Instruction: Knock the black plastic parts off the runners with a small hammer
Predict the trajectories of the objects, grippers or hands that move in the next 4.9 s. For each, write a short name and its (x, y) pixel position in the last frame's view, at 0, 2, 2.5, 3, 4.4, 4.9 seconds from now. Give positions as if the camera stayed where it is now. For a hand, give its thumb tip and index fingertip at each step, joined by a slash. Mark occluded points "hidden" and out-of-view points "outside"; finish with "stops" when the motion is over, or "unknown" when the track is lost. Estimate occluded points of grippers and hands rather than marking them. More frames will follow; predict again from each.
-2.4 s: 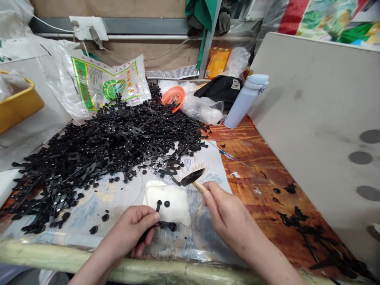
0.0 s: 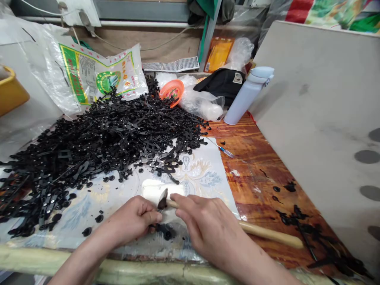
small wooden-handled hammer: (211, 219) (232, 186) (232, 186) (232, 186) (232, 186) (240, 197)
black plastic forked piece: (157, 226) outside outside hidden (161, 244) (147, 218)
left hand: (165, 215)/(151, 229) (115, 254)/outside outside unknown

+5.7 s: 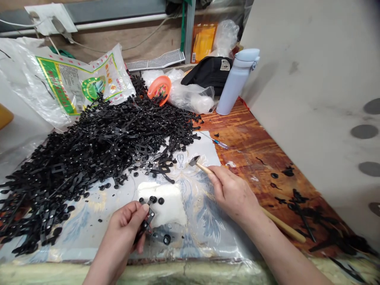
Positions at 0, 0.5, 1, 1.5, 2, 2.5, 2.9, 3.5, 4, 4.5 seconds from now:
small wooden-handled hammer: (235, 191) (236, 191) (236, 193) (235, 193) (197, 206) (198, 208) (198, 211) (221, 223) (223, 224) (224, 224)
black plastic forked piece: (147, 221) (146, 219) (146, 219) (148, 219) (147, 220) (146, 222) (146, 222) (151, 231) (146, 222) (145, 220)
left hand: (151, 202)/(145, 223) (150, 201)/(144, 222) (150, 203)/(142, 222) (153, 203)/(144, 223) (151, 202)/(144, 223) (149, 203)/(142, 221) (148, 202)/(142, 220) (161, 214)/(153, 230) (161, 207)/(148, 220) (162, 206)/(148, 218)
right hand: (211, 175)/(206, 172) (214, 175)/(207, 171) (214, 176)/(206, 171) (213, 177)/(205, 173) (184, 206)/(171, 196) (177, 206)/(163, 197) (172, 209)/(161, 196) (194, 206)/(185, 203) (197, 205)/(189, 205) (198, 205)/(189, 203)

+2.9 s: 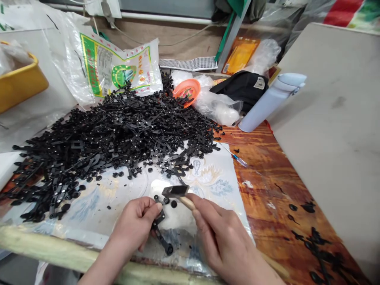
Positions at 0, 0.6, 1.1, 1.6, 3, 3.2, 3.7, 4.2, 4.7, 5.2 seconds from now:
small wooden-handled hammer: (214, 223) (238, 243) (241, 244) (243, 245) (241, 245) (242, 245) (243, 247) (235, 237) (229, 231) (237, 237)
black plastic forked piece: (158, 221) (165, 232) (162, 221) (161, 219) (160, 216) (161, 216) (161, 218) (156, 217) (152, 219) (151, 217)
left hand: (163, 201)/(153, 218) (177, 217)/(166, 231) (178, 210)/(163, 220) (179, 209)/(163, 218) (176, 209)/(165, 221) (177, 207)/(164, 219) (177, 210)/(163, 219) (175, 208)/(165, 218) stops
right hand: (193, 215)/(180, 198) (213, 218)/(200, 211) (216, 217)/(203, 215) (215, 218)/(203, 212) (217, 221)/(205, 216) (217, 220)/(205, 216) (217, 221)/(206, 216) (215, 221)/(198, 212) (210, 222)/(195, 207) (213, 221)/(196, 203)

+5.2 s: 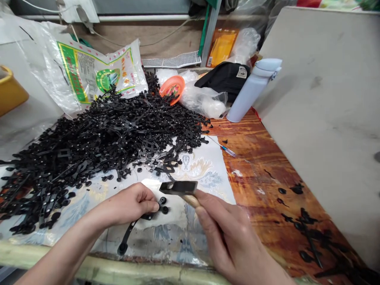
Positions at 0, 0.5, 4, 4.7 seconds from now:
small wooden-handled hammer: (217, 226) (210, 222) hidden (228, 188)
black plastic forked piece: hidden hidden (163, 176) (116, 236)
left hand: (160, 205)/(150, 215) (160, 207)/(149, 215) (110, 219)/(124, 204) outside/(122, 227)
right hand: (193, 213)/(179, 198) (192, 215)/(178, 198) (167, 181)/(172, 181) (156, 225)/(154, 229)

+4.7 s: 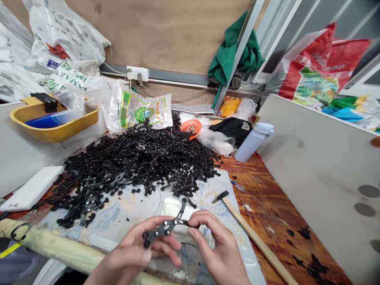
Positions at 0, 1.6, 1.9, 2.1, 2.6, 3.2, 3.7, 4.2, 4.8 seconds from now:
black plastic forked piece: (167, 227) hidden hidden hidden (146, 229) (146, 231) (147, 234) stops
handful of small black plastic discs: hidden hidden hidden hidden hidden (180, 206) (180, 214) stops
right hand: (193, 228)/(192, 230) (191, 170)/(187, 164) (167, 183)/(169, 176) (150, 187)/(157, 169) (152, 180)/(153, 174) (171, 196)/(169, 192) (192, 173)/(193, 171) (185, 206)/(185, 211) (177, 230)/(174, 240)

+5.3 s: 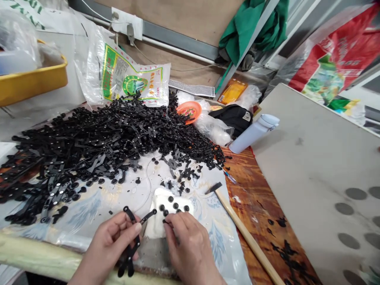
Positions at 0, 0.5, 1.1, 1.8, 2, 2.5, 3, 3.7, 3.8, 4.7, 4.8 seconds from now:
small wooden-handled hammer: (245, 233) (245, 233) (252, 237) (247, 244) (249, 247) (264, 253) (266, 256) (291, 250) (305, 246) (256, 236) (266, 235)
black plastic forked piece: (134, 234) (134, 235) (150, 243) (161, 246) (169, 239) (175, 237) (177, 237) (177, 239) (176, 239) (171, 235) (168, 236)
left hand: (144, 222)/(140, 226) (145, 222)/(141, 226) (160, 222)/(154, 246) (172, 223)/(163, 245) (180, 219)/(175, 244) (185, 219)/(179, 239) (187, 219)/(180, 238) (186, 220)/(179, 239) (185, 220)/(178, 238) (182, 216)/(173, 231) (179, 218)/(169, 233)
right hand: (173, 226)/(168, 229) (174, 209)/(169, 219) (225, 204)/(223, 203) (211, 233)/(205, 239) (210, 233)/(202, 240) (214, 234)/(205, 239) (214, 235)/(206, 239) (224, 233)/(213, 236) (227, 234)/(213, 222) (212, 227)/(198, 219) (220, 222)/(206, 213)

